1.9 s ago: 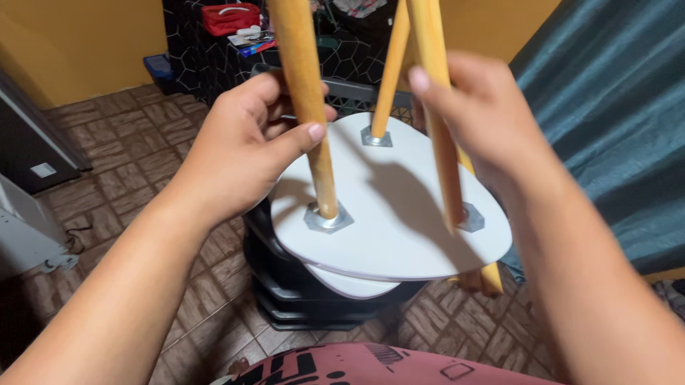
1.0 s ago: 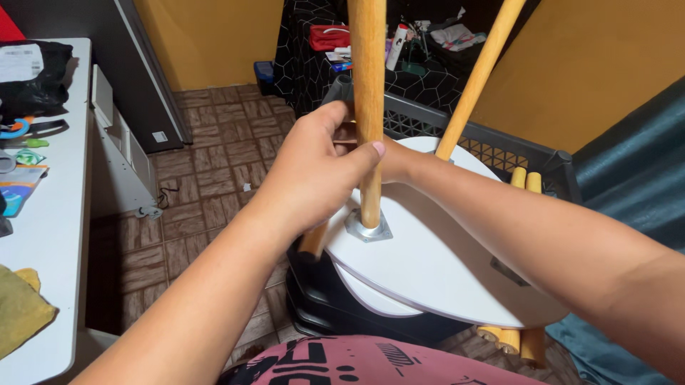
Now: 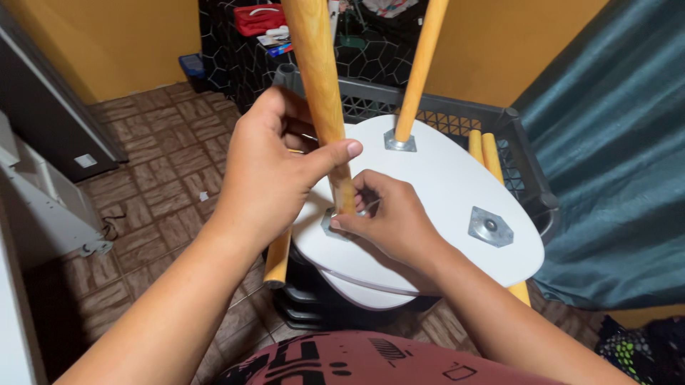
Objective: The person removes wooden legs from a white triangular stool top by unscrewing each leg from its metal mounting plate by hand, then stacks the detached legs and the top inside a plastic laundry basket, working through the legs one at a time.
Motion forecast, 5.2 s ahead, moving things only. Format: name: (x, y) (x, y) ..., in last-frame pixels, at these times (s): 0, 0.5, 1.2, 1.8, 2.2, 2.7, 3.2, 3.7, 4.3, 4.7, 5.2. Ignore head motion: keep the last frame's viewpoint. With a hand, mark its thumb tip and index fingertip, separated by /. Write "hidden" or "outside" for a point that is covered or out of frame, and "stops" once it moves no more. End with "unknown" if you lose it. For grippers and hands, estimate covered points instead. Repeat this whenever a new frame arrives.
tapered wooden leg: (323, 91) (310, 90) (313, 85) (305, 86) (310, 86) (316, 89) (309, 87) (302, 88) (326, 89) (300, 70) (287, 64)
left hand: (355, 147)/(326, 121) (344, 146)/(319, 122) (336, 129)/(323, 92) (332, 101)/(302, 59) (318, 82)/(308, 46) (312, 91)/(310, 31) (308, 83)/(305, 40) (316, 96)/(307, 43) (333, 114)/(330, 55) (338, 123)/(323, 77) (339, 135)/(321, 89)
right hand: (334, 225)/(346, 203) (327, 232)/(338, 201) (328, 223)/(330, 189) (328, 225)/(333, 195) (330, 219)/(327, 182) (333, 214)/(323, 177) (329, 212)/(328, 179) (331, 222)/(326, 194) (338, 221)/(330, 191) (330, 227)/(332, 202) (330, 230)/(333, 206)

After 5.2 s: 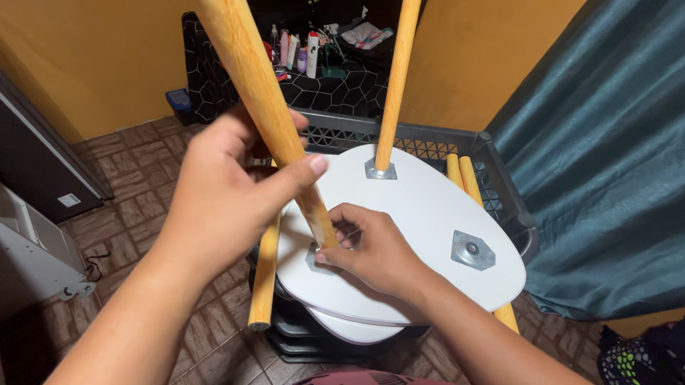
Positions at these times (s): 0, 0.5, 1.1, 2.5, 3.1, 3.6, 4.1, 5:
tapered wooden leg: (268, 107) (260, 110) (236, 115) (280, 209) stops
tapered wooden leg: (399, 77) (399, 77) (399, 77) (399, 77) (389, 74) (393, 63) (388, 71) (387, 59)
left hand: (318, 172)/(299, 129) (325, 199)/(303, 173) (196, 101)/(201, 72) (305, 249)/(305, 218) (381, 124)/(380, 116) (389, 128)/(377, 118) (387, 132)/(376, 117) (383, 151)/(376, 140)
right hand: (318, 260)/(320, 236) (313, 261)/(318, 232) (343, 200)/(329, 187) (340, 166)/(350, 173) (364, 166)/(382, 158) (371, 162)/(375, 157) stops

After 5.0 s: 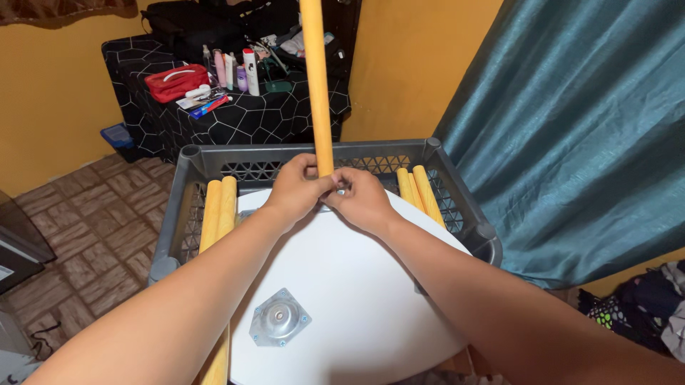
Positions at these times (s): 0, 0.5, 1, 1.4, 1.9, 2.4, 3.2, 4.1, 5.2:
tapered wooden leg: (318, 91) (319, 93) (319, 92) (313, 94) (321, 94) (315, 93) (319, 96) (246, 189) (210, 293)
left hand: (335, 181)/(326, 169) (335, 183)/(329, 171) (338, 182)/(324, 170) (340, 179)/(323, 169) (339, 165)/(323, 154) (340, 170)/(322, 153) (334, 147)/(328, 134) (143, 244)/(149, 221) (208, 325)/(207, 343)
right hand: (320, 198)/(325, 185) (325, 200)/(332, 187) (322, 201)/(333, 186) (324, 203)/(335, 186) (322, 200)/(329, 180) (320, 201)/(328, 181) (325, 197)/(322, 181) (346, 165)/(337, 147) (295, 270)/(292, 258)

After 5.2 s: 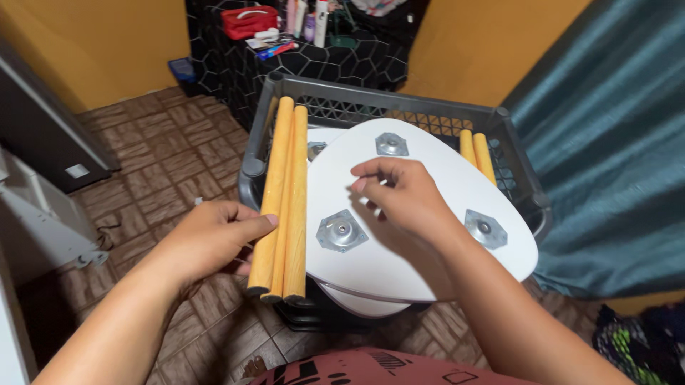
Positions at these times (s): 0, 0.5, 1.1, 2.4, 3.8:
tapered wooden leg: (275, 192) (272, 189) (262, 176) stops
white triangular stool top with metal plates: (410, 212) (410, 212) (410, 212) (469, 214) (520, 164)
left hand: (277, 212)/(268, 233) (273, 222)/(253, 243) (313, 272)/(277, 192) (313, 258)/(283, 207) (363, 144)/(373, 162)
right hand: (357, 185)/(353, 176) (337, 265)/(334, 272) (428, 292)/(416, 296) (566, 287)/(521, 244) (555, 257)/(547, 224)

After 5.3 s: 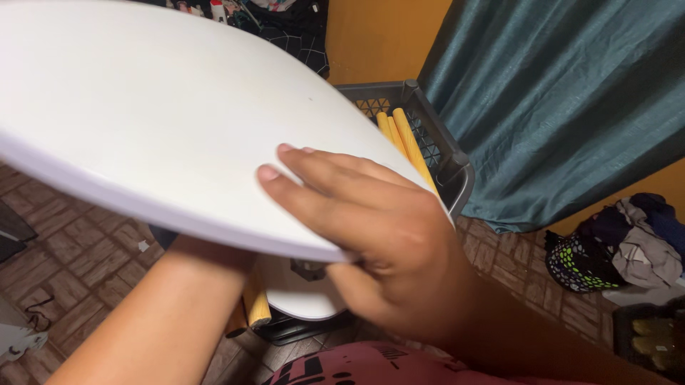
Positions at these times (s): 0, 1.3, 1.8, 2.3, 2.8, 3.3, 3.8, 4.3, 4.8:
white triangular stool top with metal plates: (203, 134) (228, 205) (227, 206) (226, 203) (224, 204) (206, 194) (200, 173) (470, 90) (437, 187)
left hand: (228, 73)/(283, 102) (182, 159)/(242, 172) (184, 157)/(243, 171) (185, 154)/(242, 169) (183, 153)/(239, 167) (193, 135)/(245, 154) (220, 93)/(259, 122) (429, 3)/(408, 39) (349, 133)/(330, 114)
right hand: (323, 250)/(256, 175) (317, 138)/(315, 140) (318, 140)/(316, 142) (318, 139)/(316, 145) (330, 133)/(326, 135) (315, 133)/(319, 135) (339, 114)/(342, 103) outside/(390, 56) (509, 161)/(436, 175)

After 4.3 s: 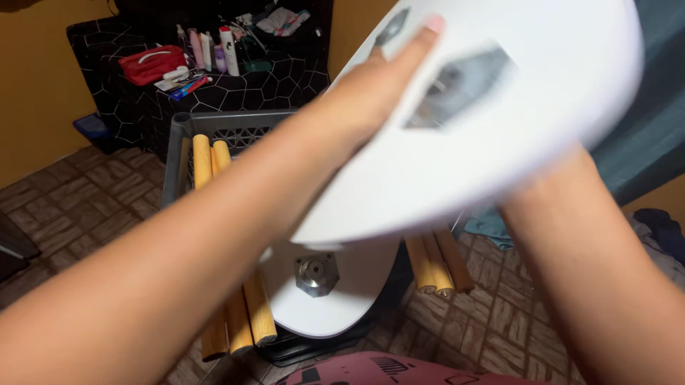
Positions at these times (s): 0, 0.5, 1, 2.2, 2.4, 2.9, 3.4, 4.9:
tapered wooden leg: (229, 273) (229, 273) (229, 273) (229, 273) (229, 273) (192, 271) (170, 279) (124, 283)
tapered wooden leg: (243, 241) (243, 241) (243, 241) (243, 241) (243, 241) (226, 247) (212, 253) (240, 236)
tapered wooden leg: (205, 235) (205, 235) (205, 235) (205, 235) (205, 235) (183, 252) (166, 249) (162, 236)
white triangular stool top with metal plates: (476, 112) (445, 204) (380, 207) (342, 230) (338, 230) (338, 232) (348, 222) (329, 229)
left hand: (437, 34)/(416, 64) (362, 152)/(343, 133) (212, 209)/(235, 212) (254, 252)/(210, 268) (225, 273)/(170, 273) (249, 316)/(253, 323) (205, 308)/(221, 306) (242, 306)/(264, 290)
right hand: (489, 29)/(400, 79) (515, 179)/(444, 192) (464, 167)/(422, 178) (402, 181)/(404, 171) (395, 191)/(399, 170) (306, 335)/(252, 271) (325, 291)/(258, 265) (288, 225)/(273, 237)

